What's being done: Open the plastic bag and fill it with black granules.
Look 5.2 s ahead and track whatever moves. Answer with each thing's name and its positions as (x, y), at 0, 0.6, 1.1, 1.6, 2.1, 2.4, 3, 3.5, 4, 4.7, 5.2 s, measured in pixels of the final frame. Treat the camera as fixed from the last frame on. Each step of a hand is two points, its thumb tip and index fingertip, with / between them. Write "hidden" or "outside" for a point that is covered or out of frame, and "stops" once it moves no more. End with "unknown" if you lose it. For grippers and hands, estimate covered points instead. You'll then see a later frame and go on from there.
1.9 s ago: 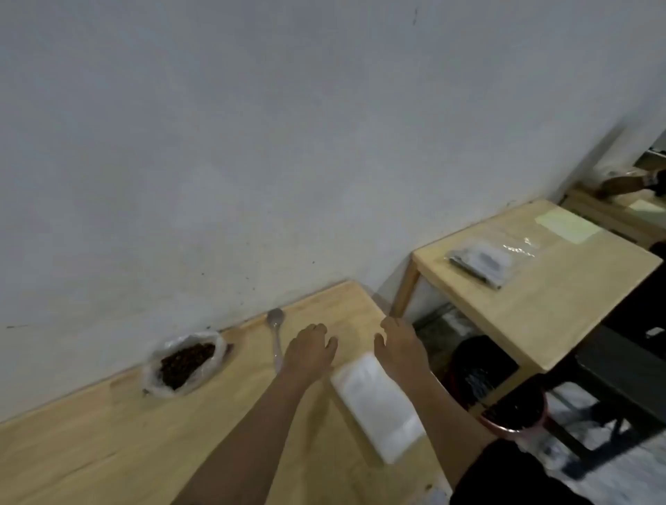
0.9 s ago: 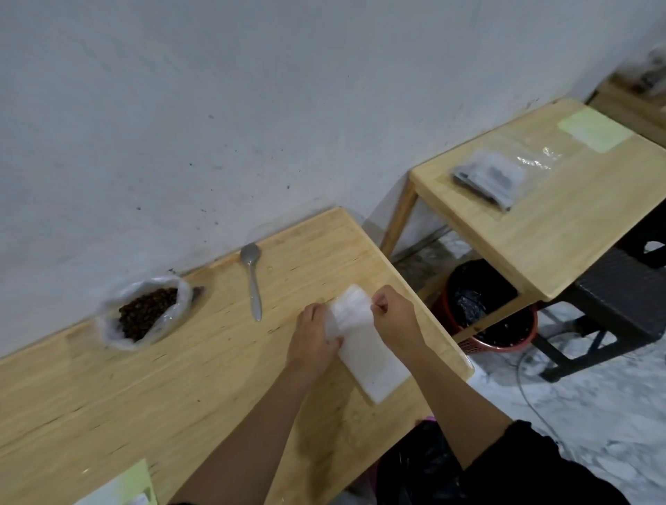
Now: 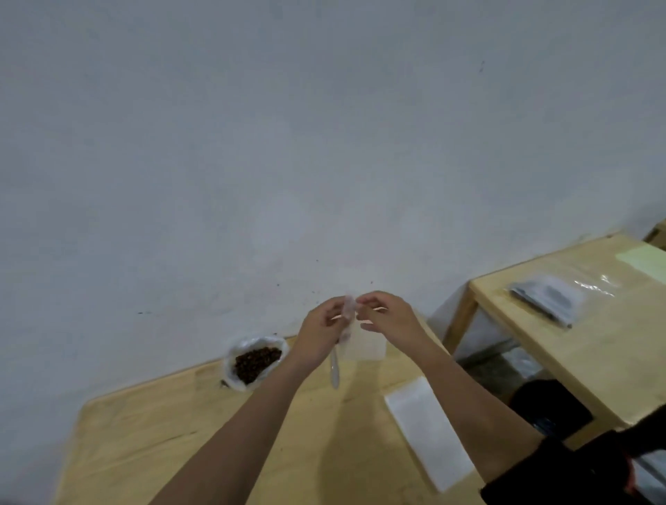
translucent plastic zip bag: (361, 333) (302, 315) (273, 327) (261, 339) (270, 347) (250, 334) (236, 332) (236, 336) (227, 350) (231, 352) (205, 368)
metal spoon: (334, 367) (334, 367) (334, 367) (334, 367) (334, 367) (334, 367) (334, 367) (334, 367) (332, 348) (338, 344) (284, 344)
left hand: (350, 310)/(357, 300) (310, 305)/(307, 285) (279, 303)/(286, 292) (263, 313)/(267, 320) (254, 325)/(255, 313) (290, 363)/(243, 283) (275, 332)/(231, 293) (268, 349)/(238, 308) (252, 364)/(223, 328) (255, 365)/(226, 332) (232, 381)/(204, 346)
right hand: (356, 307)/(357, 308) (301, 289)/(302, 281) (282, 297)/(272, 300) (275, 316)/(265, 310) (274, 326)/(272, 320) (270, 307)/(263, 305) (247, 321)/(240, 316) (247, 336)/(250, 325) (322, 361)/(336, 354) (347, 358)/(344, 360) (305, 338)/(300, 338)

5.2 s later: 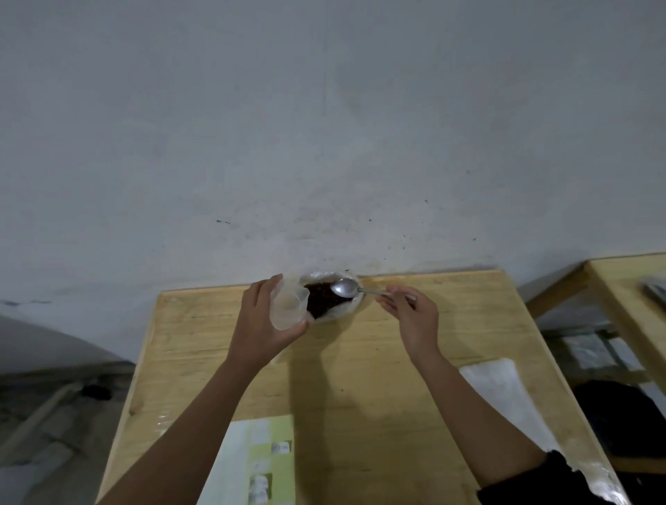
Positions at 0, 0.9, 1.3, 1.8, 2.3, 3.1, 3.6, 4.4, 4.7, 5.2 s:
translucent plastic zip bag: (287, 304) (287, 314) (288, 314) (252, 327) (291, 318) (295, 318) (278, 323) (249, 329) (244, 332) (288, 311)
metal spoon: (366, 291) (374, 296) (375, 289) (344, 307) (356, 305) (380, 303) (353, 304) (343, 302) (337, 306) (355, 319)
left hand: (309, 321)/(282, 274) (322, 332)/(301, 278) (323, 332)/(299, 277) (285, 341)/(260, 289) (328, 334)/(304, 280) (326, 335)/(302, 280) (315, 332)/(286, 286) (282, 338)/(250, 291) (279, 342)/(247, 293) (319, 327)/(289, 273)
right hand: (392, 290)/(385, 288) (401, 279)/(389, 289) (408, 285)/(393, 287) (369, 307)/(357, 308) (390, 291)/(374, 297) (404, 308)/(394, 306) (390, 294)/(376, 300) (355, 308)/(352, 303) (347, 316)/(346, 308) (352, 302)/(347, 292)

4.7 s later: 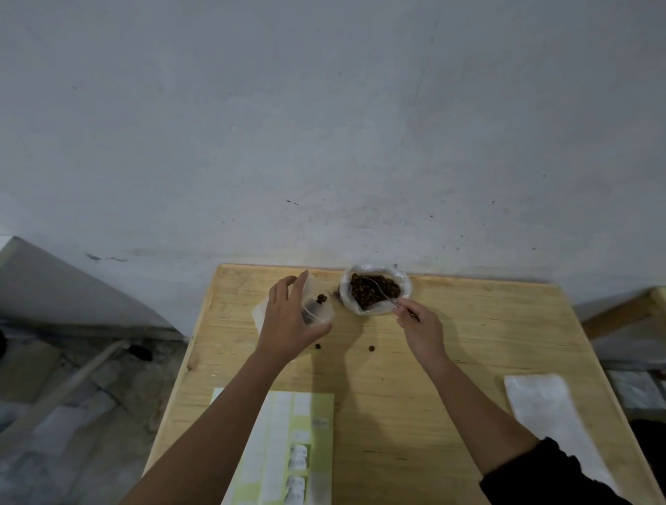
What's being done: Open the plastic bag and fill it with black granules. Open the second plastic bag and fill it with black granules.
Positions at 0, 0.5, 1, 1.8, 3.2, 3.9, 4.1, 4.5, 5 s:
translucent plastic zip bag: (301, 307) (346, 293) (402, 287) (460, 301) (457, 395) (421, 422) stops
metal spoon: (387, 297) (405, 307) stops
left hand: (333, 321)/(306, 272) (375, 311)/(348, 257) (427, 307)/(390, 247) (449, 265)/(448, 251) (437, 348)/(443, 329) (399, 385)/(395, 359) (419, 382)/(414, 358) (534, 422)/(512, 372) (544, 445)/(510, 374)
right hand: (396, 307)/(395, 300) (411, 291)/(407, 280) (428, 283)/(424, 293) (483, 270)/(492, 257) (479, 357)/(479, 357) (441, 386)/(440, 370) (463, 383)/(463, 365) (570, 425)/(588, 411) (585, 436)/(585, 418)

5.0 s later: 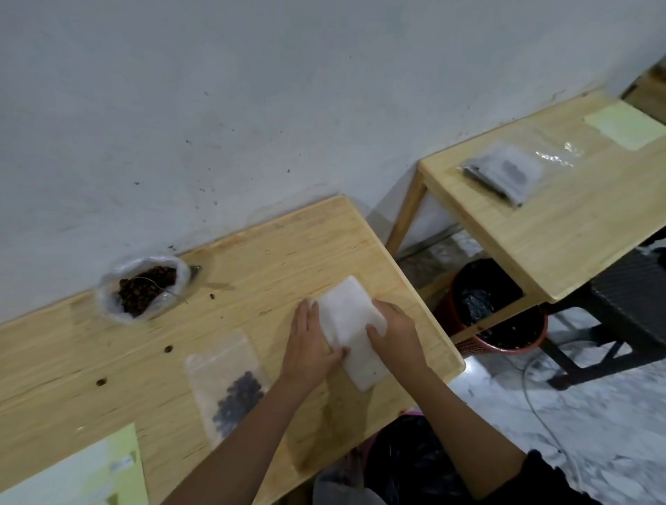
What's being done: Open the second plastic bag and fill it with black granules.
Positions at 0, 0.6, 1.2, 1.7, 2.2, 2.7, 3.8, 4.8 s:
translucent plastic zip bag: (352, 329) (346, 312) (175, 264) (95, 280) (116, 272) (157, 286) (180, 300) (111, 284)
left hand: (350, 346)/(311, 298) (316, 277)/(320, 255) (147, 246)/(152, 229) (106, 269)/(96, 242) (116, 266)/(118, 239) (147, 272)/(158, 243) (132, 267)/(134, 251) (179, 294)/(81, 231)
right hand: (368, 322)/(374, 304) (361, 279)/(353, 271) (180, 235)/(173, 225) (80, 249)/(81, 231) (106, 240)/(107, 229) (147, 252)/(140, 241) (190, 271)/(168, 275) (127, 264)/(110, 267)

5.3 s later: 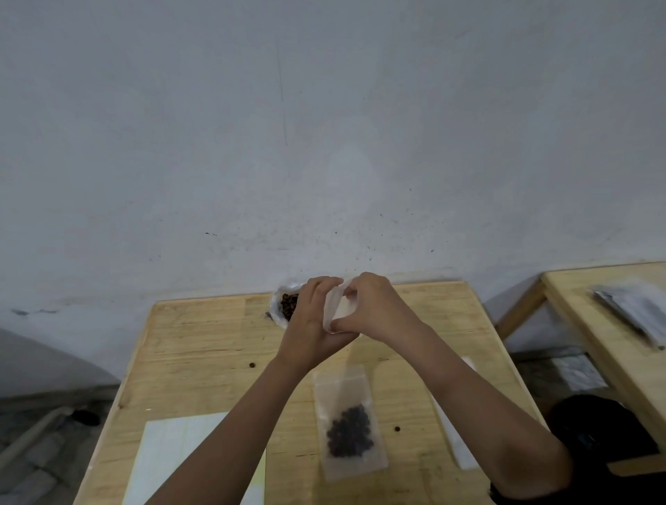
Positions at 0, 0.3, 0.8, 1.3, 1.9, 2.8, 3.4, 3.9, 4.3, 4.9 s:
translucent plastic zip bag: (338, 307) (308, 314) (249, 311) (240, 308) (250, 318) (239, 321) (250, 323) (284, 320) (250, 322) (223, 323)
metal spoon: hidden hidden (316, 312) (315, 307) (331, 297) (321, 312) (329, 304) (330, 307) (329, 292) (314, 314)
left hand: (361, 322)/(343, 280) (336, 329)/(313, 283) (270, 326)/(243, 279) (259, 322)/(238, 279) (283, 330)/(258, 279) (269, 336)/(241, 286) (281, 338)/(259, 289) (317, 335)/(292, 282) (279, 331)/(251, 283) (254, 332)/(224, 286)
right hand: (328, 323)/(340, 287) (311, 311)/(313, 296) (324, 326)/(334, 312) (326, 304)/(316, 314) (355, 291)/(346, 298) (331, 311)/(321, 320) (348, 300)/(340, 307) (341, 300)/(336, 302) (345, 287)/(337, 286) (320, 309)/(318, 310)

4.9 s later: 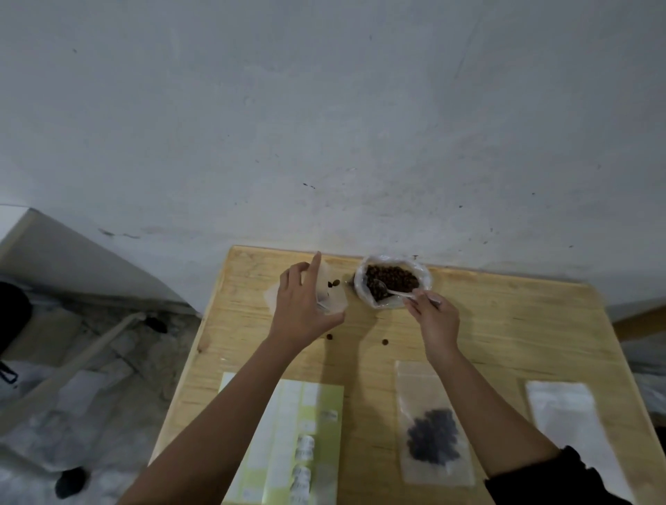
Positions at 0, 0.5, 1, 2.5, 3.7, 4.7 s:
translucent plastic zip bag: (311, 293) (330, 299) (380, 304) (442, 306) (499, 323) (509, 327)
metal spoon: (404, 295) (430, 292) (477, 302) hidden hidden hidden
left hand: (344, 310)/(316, 251) (365, 317)/(340, 254) (414, 327)/(395, 264) (476, 331)/(438, 261) (490, 268)/(488, 240) (497, 274)/(513, 256)
right hand: (417, 293)/(412, 293) (459, 293)/(455, 292) (512, 298)/(502, 299) (465, 319)/(454, 323) (554, 282)/(571, 272) (532, 281)/(548, 282)

